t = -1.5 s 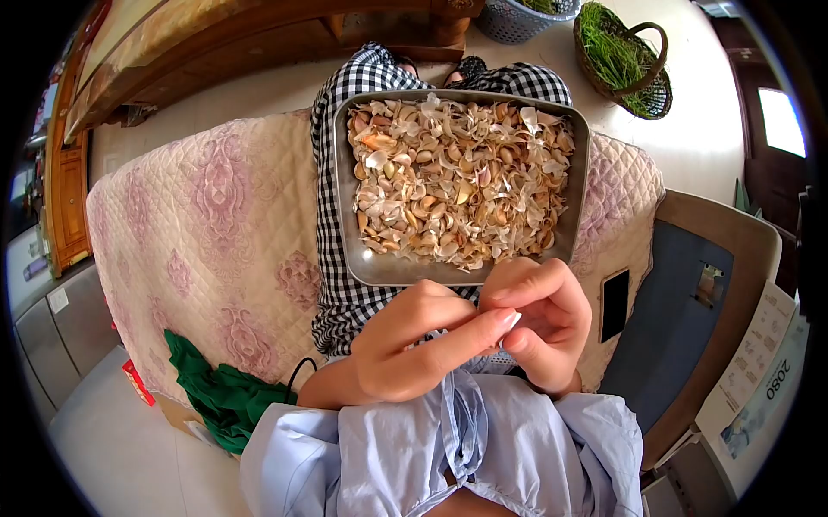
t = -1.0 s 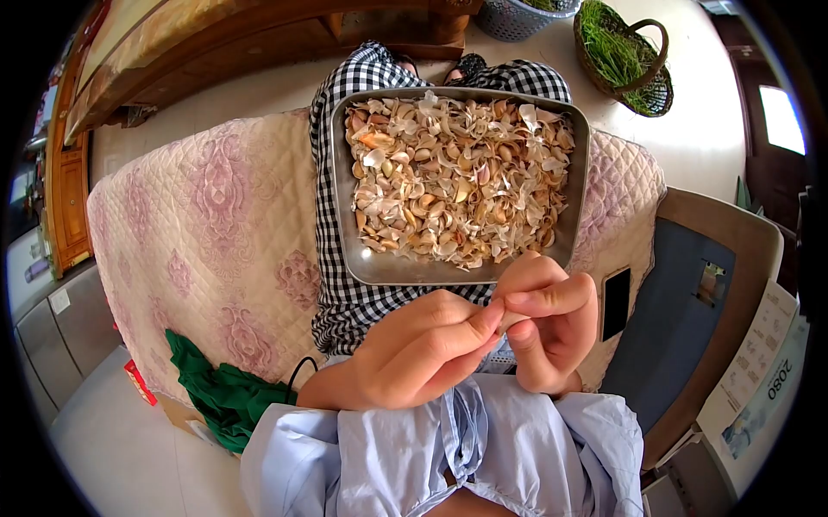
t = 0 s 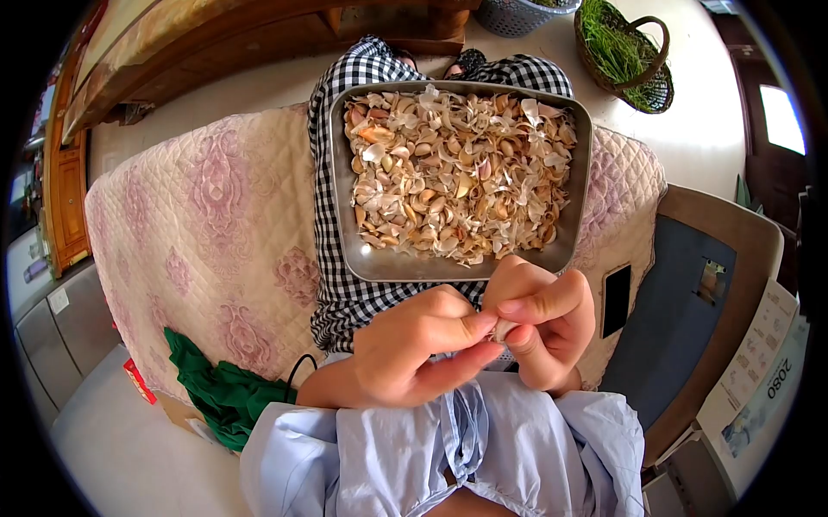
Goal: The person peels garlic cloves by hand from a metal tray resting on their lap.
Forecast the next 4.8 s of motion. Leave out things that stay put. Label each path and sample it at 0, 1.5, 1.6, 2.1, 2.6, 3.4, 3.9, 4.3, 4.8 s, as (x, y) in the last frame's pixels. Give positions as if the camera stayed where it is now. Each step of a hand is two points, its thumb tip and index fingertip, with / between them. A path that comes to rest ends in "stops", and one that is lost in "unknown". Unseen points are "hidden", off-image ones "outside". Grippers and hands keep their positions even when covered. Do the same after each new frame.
small garlic clove: (503, 330) (525, 307) (526, 304) (514, 309) (529, 309) (509, 299) (497, 340) (502, 332) (497, 324)
left hand: (497, 338)/(486, 320) (459, 256)/(479, 220) (480, 299)/(496, 265) (477, 305)/(486, 293) (446, 230)/(444, 217) (488, 311)/(486, 310) (483, 343)/(473, 337) (485, 333)/(491, 315) (483, 329)/(490, 310)
right hand: (515, 335)/(511, 310) (543, 313)/(536, 279) (540, 317)/(539, 279) (522, 313)/(529, 282) (549, 315)/(532, 282) (513, 309)/(505, 276) (509, 343)/(493, 319) (534, 322)/(501, 305) (493, 338)/(508, 304)

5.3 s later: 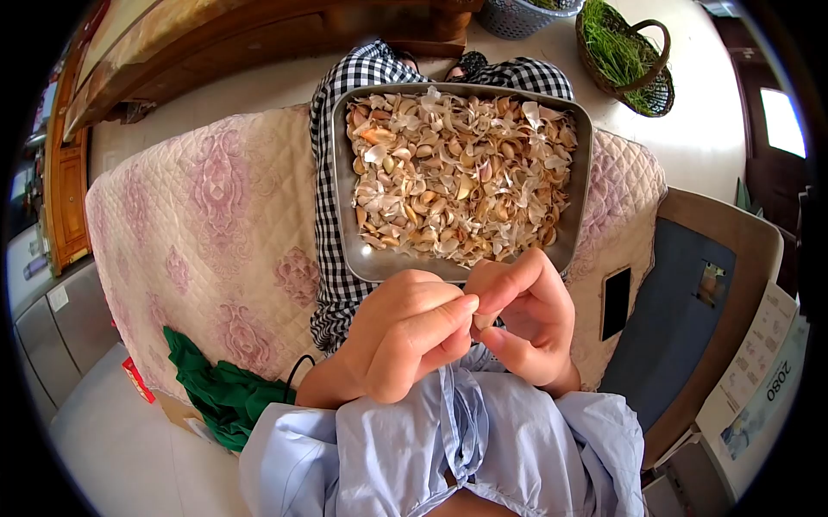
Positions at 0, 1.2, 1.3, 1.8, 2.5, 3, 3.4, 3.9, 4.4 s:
small garlic clove: (484, 318) (513, 296) (514, 300) (506, 324) (498, 336) (506, 310) (496, 317) (491, 322) (495, 297)
left hand: (472, 318)/(467, 292) (448, 245)/(447, 226) (462, 278)/(463, 257) (491, 338)/(485, 319) (451, 305)/(445, 306) (486, 314)/(485, 281) (493, 324)/(506, 290) (485, 326)/(503, 287) (491, 303)/(502, 280)
right hand: (486, 333)/(490, 301) (528, 301)/(491, 281) (530, 300)/(495, 276) (515, 329)/(502, 301) (506, 326)/(492, 306) (524, 306)/(520, 269) (495, 324)/(524, 294) (468, 335)/(499, 308) (476, 300)/(507, 280)

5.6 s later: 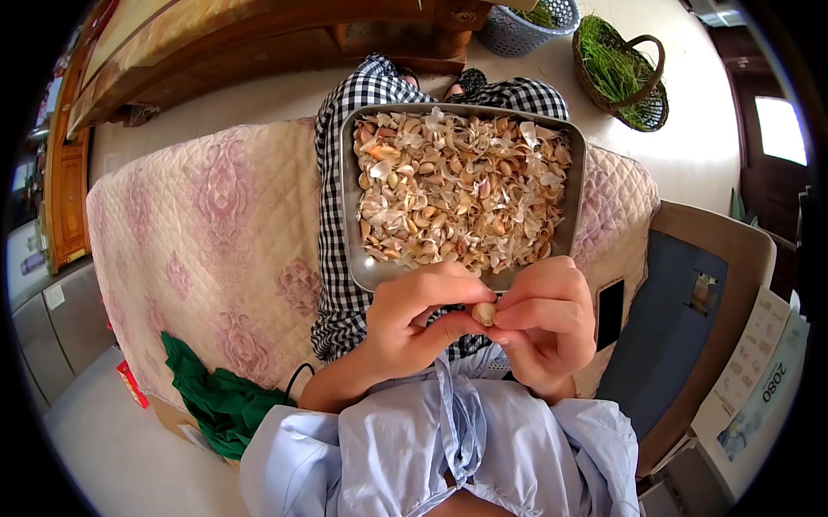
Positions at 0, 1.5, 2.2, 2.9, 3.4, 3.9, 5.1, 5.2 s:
small garlic clove: (484, 313) (482, 334) (450, 303) (481, 340) (485, 336) (483, 342) (483, 356) (482, 357)
left hand: (484, 320)/(485, 284) (483, 359)/(479, 316) (438, 312)/(447, 281) (486, 349)/(489, 320) (477, 337)/(483, 322) (465, 327)/(470, 330) (490, 369)/(491, 319) (490, 372)/(492, 324)
right hand: (474, 330)/(505, 305) (475, 340)/(498, 321) (502, 283)/(516, 275) (475, 349)/(501, 324) (473, 345)/(502, 318) (469, 356)/(494, 330) (483, 343)/(506, 327) (477, 352)/(502, 337)

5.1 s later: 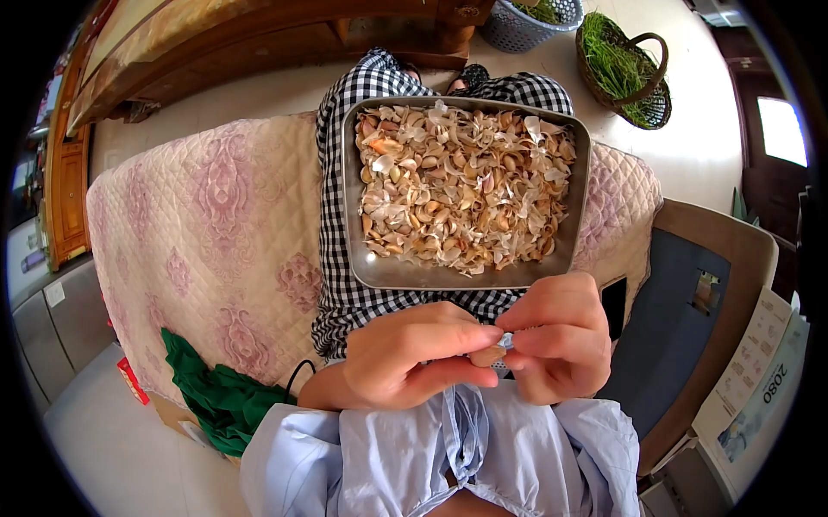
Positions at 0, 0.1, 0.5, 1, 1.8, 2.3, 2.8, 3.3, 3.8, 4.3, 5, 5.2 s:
small garlic clove: (488, 354) (487, 356) (487, 345) (485, 332) (486, 340) (477, 306) (446, 328) (466, 330) (468, 319) (466, 317) (466, 315) (478, 323)
left hand: (495, 367)/(497, 316) (494, 371)/(497, 321) (486, 341)/(485, 324) (481, 320)/(476, 326) (478, 347)/(481, 309) (480, 321)/(488, 304) (417, 331)/(483, 320) (452, 338)/(485, 308) (457, 317)/(484, 298) (457, 320)/(482, 299) (456, 315)/(478, 293) (477, 326)/(493, 299)
right hand: (487, 340)/(512, 325) (481, 349)/(508, 335) (474, 357)/(509, 329) (477, 330)/(505, 308) (476, 344)/(511, 322) (488, 334)/(515, 310) (519, 245)/(533, 221) (457, 341)/(487, 321) (465, 329)/(482, 305) (461, 332)/(482, 306) (455, 318)/(475, 303) (491, 296)/(514, 288)

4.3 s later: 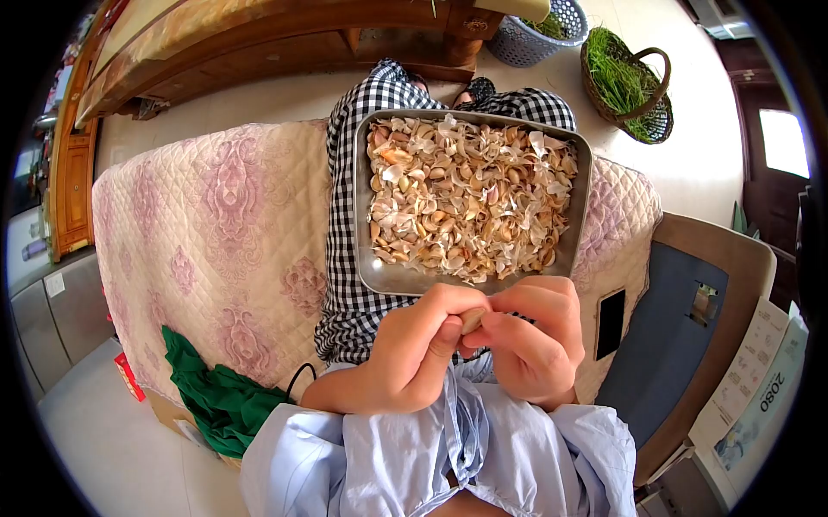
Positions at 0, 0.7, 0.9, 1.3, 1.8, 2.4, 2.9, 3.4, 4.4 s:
small garlic clove: (471, 319) (471, 317) (483, 325) (488, 328) (496, 338) (502, 338) (503, 338) (503, 334) (493, 316)
left hand: (463, 321)/(486, 302) (463, 316)/(483, 297) (482, 327)/(497, 302) (497, 340)/(496, 310) (499, 339)/(508, 302) (489, 351)/(500, 315) (497, 351)/(503, 308) (487, 335)/(506, 322) (482, 320)/(491, 295)
right hand: (465, 335)/(487, 308) (461, 321)/(480, 306) (495, 301)/(517, 293) (496, 339)/(507, 303) (505, 342)/(513, 293) (502, 348)/(515, 314) (507, 340)/(511, 315) (491, 340)/(516, 325) (515, 283)/(521, 277)

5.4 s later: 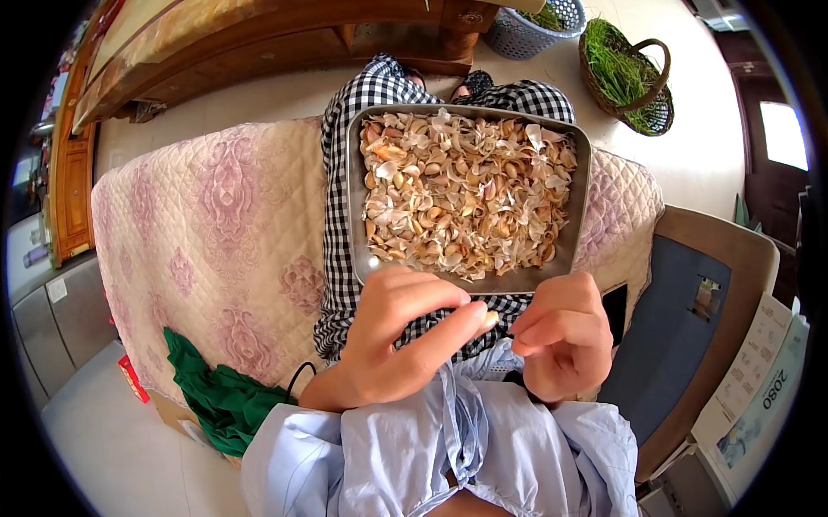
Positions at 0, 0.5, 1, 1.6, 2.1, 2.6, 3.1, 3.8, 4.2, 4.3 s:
small garlic clove: (486, 321) (497, 335) (500, 347) (496, 321) (478, 325) (471, 340) (487, 356) (493, 366) stops
left hand: (470, 327)/(488, 304) (480, 333)/(498, 332) (484, 337)/(499, 349) (481, 323)/(485, 308) (480, 322)/(484, 296) (473, 352)/(481, 320) (483, 368)/(494, 343) (487, 368)/(496, 343) (487, 363)/(491, 351) (490, 364)/(491, 354)
right hand: (490, 335)/(519, 328) (490, 330)/(511, 324) (483, 344)/(513, 331) (479, 363)/(502, 350) (523, 336)/(545, 336) (517, 260)/(528, 242) (475, 361)/(509, 337) (480, 369)/(507, 348) (479, 363)/(510, 343) (478, 366)/(513, 345)

